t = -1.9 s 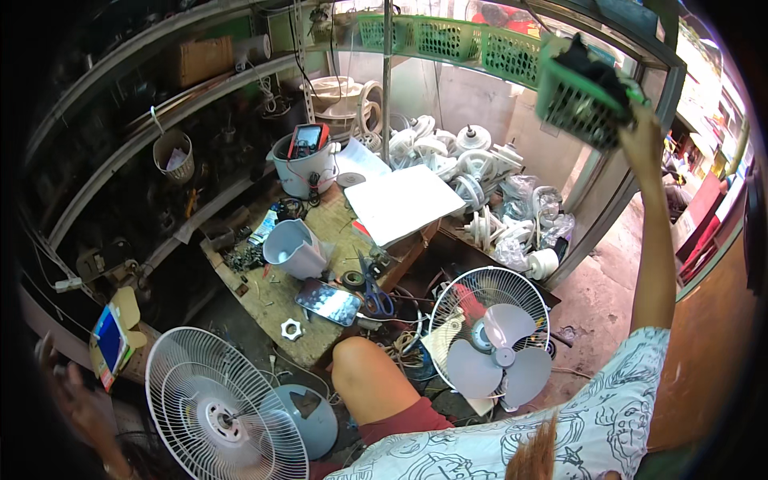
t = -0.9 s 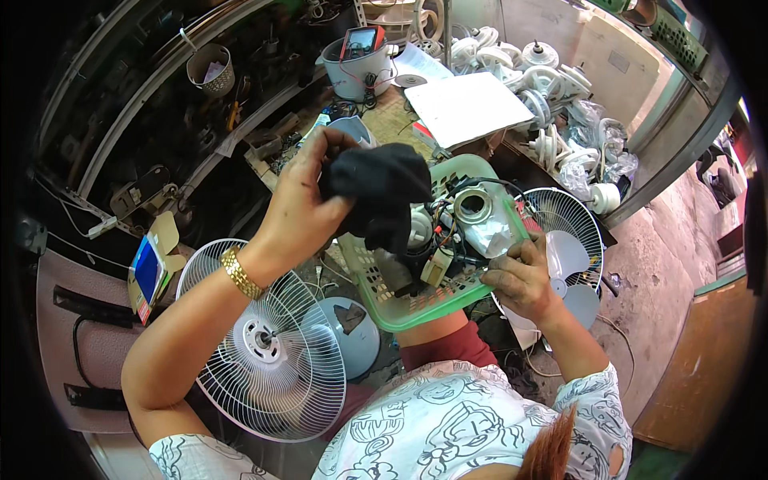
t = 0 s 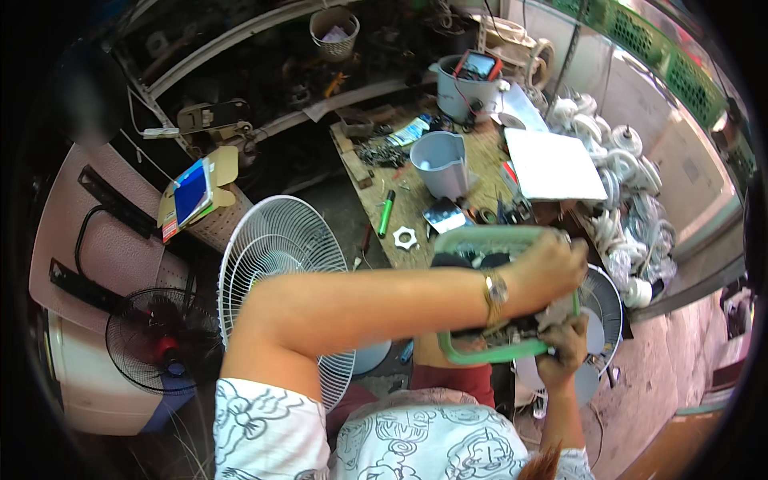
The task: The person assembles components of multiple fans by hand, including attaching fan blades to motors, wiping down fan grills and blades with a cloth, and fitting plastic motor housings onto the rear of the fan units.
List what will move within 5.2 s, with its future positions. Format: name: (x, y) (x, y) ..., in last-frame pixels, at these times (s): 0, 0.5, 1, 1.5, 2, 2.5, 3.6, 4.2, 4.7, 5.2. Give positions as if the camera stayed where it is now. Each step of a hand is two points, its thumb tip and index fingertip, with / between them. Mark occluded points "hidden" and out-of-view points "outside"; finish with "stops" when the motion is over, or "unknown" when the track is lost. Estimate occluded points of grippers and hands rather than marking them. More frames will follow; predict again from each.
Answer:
green plastic parts basket: (506, 296) (549, 291) (552, 280) (617, 251) hidden hidden hidden hidden hidden hidden
green marker pen: (386, 214) (386, 214) (384, 173) (651, 207) hidden hidden hidden hidden hidden hidden
white plastic grille lock nut: hidden hidden hidden (621, 213) (506, 225) (473, 244) (351, 301) (330, 301) (303, 307) (303, 307)
stand fan with white rear grille: (282, 270) (282, 270) (282, 270) (282, 270) (282, 270) (282, 270) (282, 270) (294, 306) stops
left hand: (562, 277)/(565, 266) (444, 106)/(443, 99) (374, 183)/(371, 179) (604, 194)/(623, 181) (492, 214)/(494, 195) (458, 227)/(472, 221) (226, 433)/(188, 365) (250, 294)/(258, 292) (261, 303)/(268, 301) (259, 305)/(266, 301)
right hand: (540, 339)/(544, 339) (569, 346)/(576, 345) (567, 335)/(575, 329) (621, 297)/(635, 293) unknown

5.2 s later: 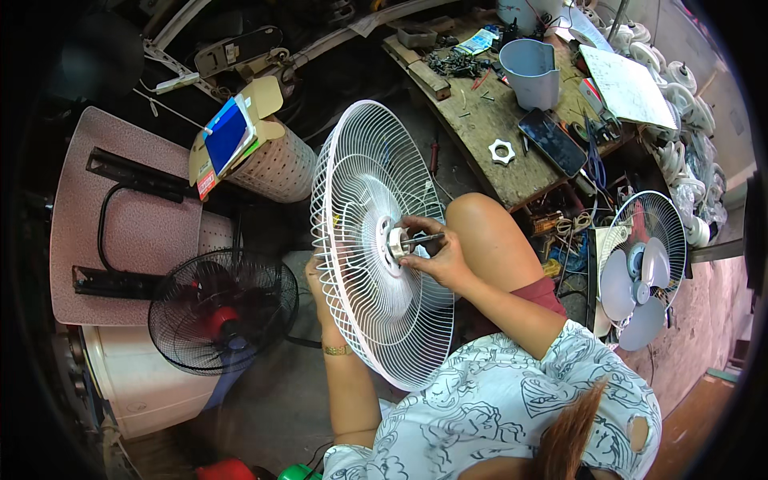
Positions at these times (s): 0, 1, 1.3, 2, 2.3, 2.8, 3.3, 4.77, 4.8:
stand fan with white rear grille: (384, 245) (385, 243) (386, 244) (382, 245) (384, 245) (383, 244) (384, 246) (405, 240) (403, 241)
left hand: (341, 248)/(348, 241) (344, 243)/(349, 234) (348, 242)/(352, 230) (353, 241)/(357, 230) (349, 242)/(354, 229) (347, 243)/(351, 229) (347, 244)/(353, 231) (363, 236)/(367, 246) (364, 236)/(366, 247)
right hand: (401, 264)/(404, 224) (439, 253)/(434, 195) (465, 213)/(424, 190) (408, 259)/(397, 230) (398, 231)/(415, 226) (396, 227)/(416, 225) (398, 226)/(412, 251) (413, 253)/(402, 231) (413, 252)/(402, 230)

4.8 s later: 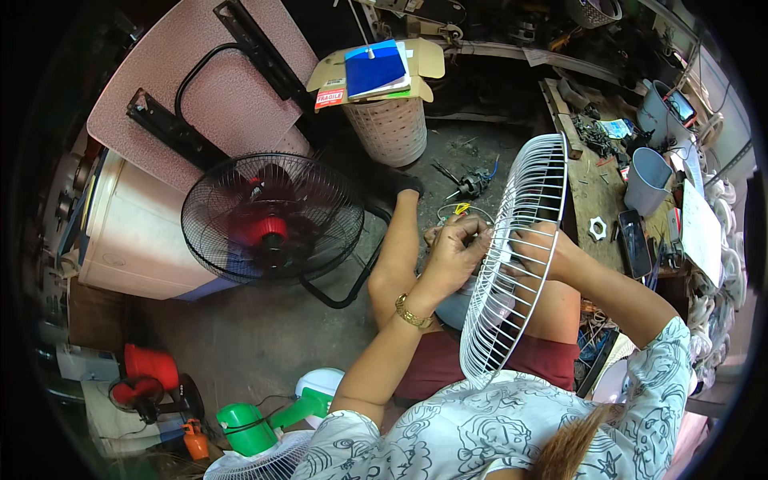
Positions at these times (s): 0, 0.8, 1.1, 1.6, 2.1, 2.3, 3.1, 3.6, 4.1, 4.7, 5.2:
white plastic grille lock nut: (509, 250) hidden hidden hidden (492, 244) (508, 242) (482, 251) (446, 219) stops
stand fan with white rear grille: (506, 254) (522, 255) (536, 267) (532, 275) (476, 253) (487, 250) (470, 244) (439, 223) (434, 214) (432, 208) (444, 220)
black and red floor fan: (272, 221) (254, 219) (277, 211) (270, 207) (295, 215) stops
left hand: (495, 232)/(485, 242) (239, 158)/(237, 158) (254, 175)/(251, 182) (253, 179)/(252, 185) (245, 132)/(246, 129) (354, 130)/(362, 94) (450, 179)/(479, 189) (420, 163)/(452, 172) (396, 166)/(421, 160) (388, 175)/(404, 147) (354, 177)/(386, 175)
right hand: (508, 268)/(514, 246) (513, 259)/(520, 241) (513, 263)/(521, 245) (513, 272)/(523, 252) (500, 263)/(521, 243) (504, 267)/(527, 251) (501, 266)/(502, 253) (482, 243)/(485, 233) (473, 230)/(477, 227) (468, 225)/(470, 219) (632, 326)/(644, 321)

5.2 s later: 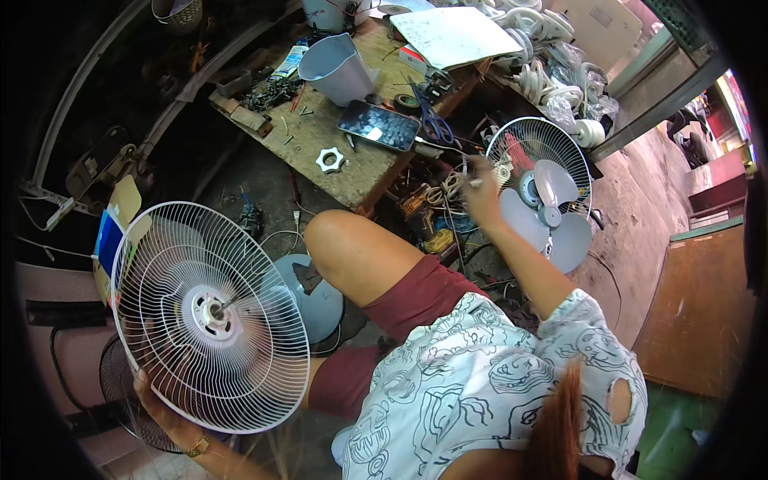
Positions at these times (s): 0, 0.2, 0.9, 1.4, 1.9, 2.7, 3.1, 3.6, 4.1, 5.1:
grey three-blade fan propeller: (550, 216) (548, 215) (549, 216) (557, 202) (535, 197) (530, 188) (514, 160) (475, 136) (446, 122) (480, 206)
dark grey wiping rag: hidden hidden (525, 323) (525, 323) (525, 323) (506, 313) (538, 318) (487, 198) (465, 191) (532, 135)
left hand: (136, 372)/(150, 343) (135, 364)/(150, 338) (255, 378)/(208, 327) (474, 226)/(480, 198) (463, 218)/(512, 205) (505, 209)/(528, 192) (515, 186)/(514, 157) (473, 177)/(481, 153) (441, 147)/(450, 121) (414, 217)/(448, 204)
right hand: (463, 179)/(471, 162) (542, 206)/(559, 195) (545, 226)/(563, 209) (541, 215)/(553, 176) (532, 215)/(548, 177) (511, 328)/(528, 314) (557, 312)/(552, 304) (455, 225)/(468, 182) (443, 190)/(458, 157) (514, 122)/(521, 93)

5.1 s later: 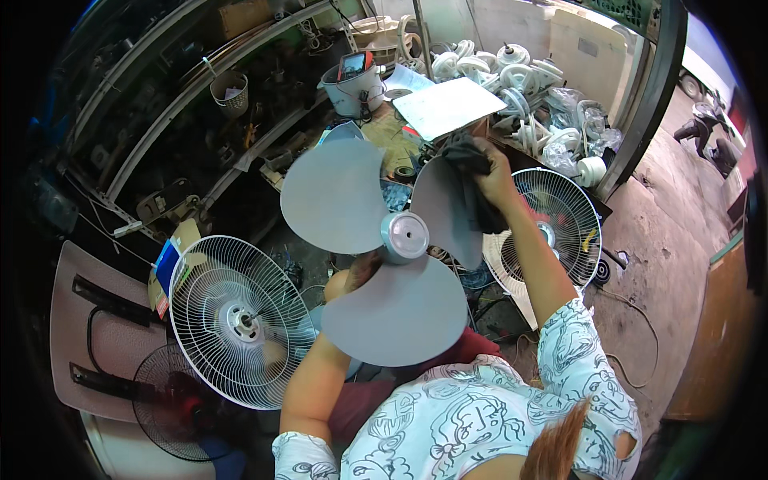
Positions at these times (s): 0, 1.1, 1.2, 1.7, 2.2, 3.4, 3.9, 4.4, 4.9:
grey three-blade fan propeller: (404, 236) (360, 190) (348, 184) (374, 164) (321, 188) (290, 200) (362, 178) (369, 209) (340, 199)
dark grey wiping rag: (474, 180) (427, 237) (448, 237) (489, 213) (388, 248) (459, 220) (467, 229) (432, 219) (405, 239)
left hand: (368, 251)/(402, 244) (349, 226)/(389, 200) (332, 218)/(373, 188) (374, 202)/(372, 187) (326, 221)/(355, 180) (300, 222)/(323, 194) (368, 197)/(336, 176) (351, 188)/(382, 187) (334, 228)/(344, 205)
right hand: (467, 174)/(469, 148) (417, 207)/(424, 192) (434, 200)/(437, 191) (475, 198)/(483, 170) (380, 274)/(367, 239) (449, 197)/(449, 187) (447, 222)/(441, 201) (424, 262)/(420, 239) (381, 224)/(387, 191)

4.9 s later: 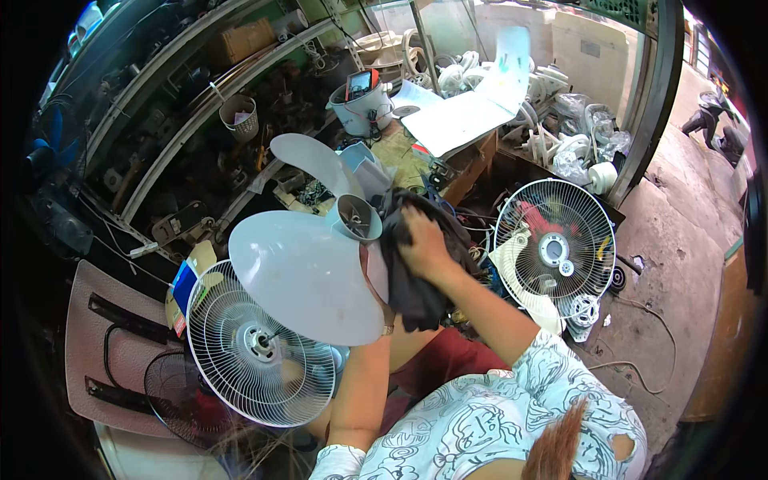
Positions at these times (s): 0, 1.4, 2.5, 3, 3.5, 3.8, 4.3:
grey three-blade fan propeller: (355, 220) (410, 186) (391, 192) (350, 228) (364, 217) (339, 206) (350, 217)
dark grey wiping rag: (420, 258) (442, 294) (487, 243) (474, 247) (414, 221) (426, 270) (451, 221)
left hand: (349, 249)/(360, 225) (435, 200)/(409, 168) (424, 311)/(413, 302) (369, 256)/(379, 246) (380, 249)/(392, 238) (372, 237)/(386, 225) (374, 232)/(392, 219)
right hand: (397, 242)/(402, 209) (445, 246)/(437, 246) (488, 199)/(484, 202) (472, 231)/(479, 208) (403, 232)/(401, 197) (403, 309)/(386, 282) (443, 195)/(439, 189)

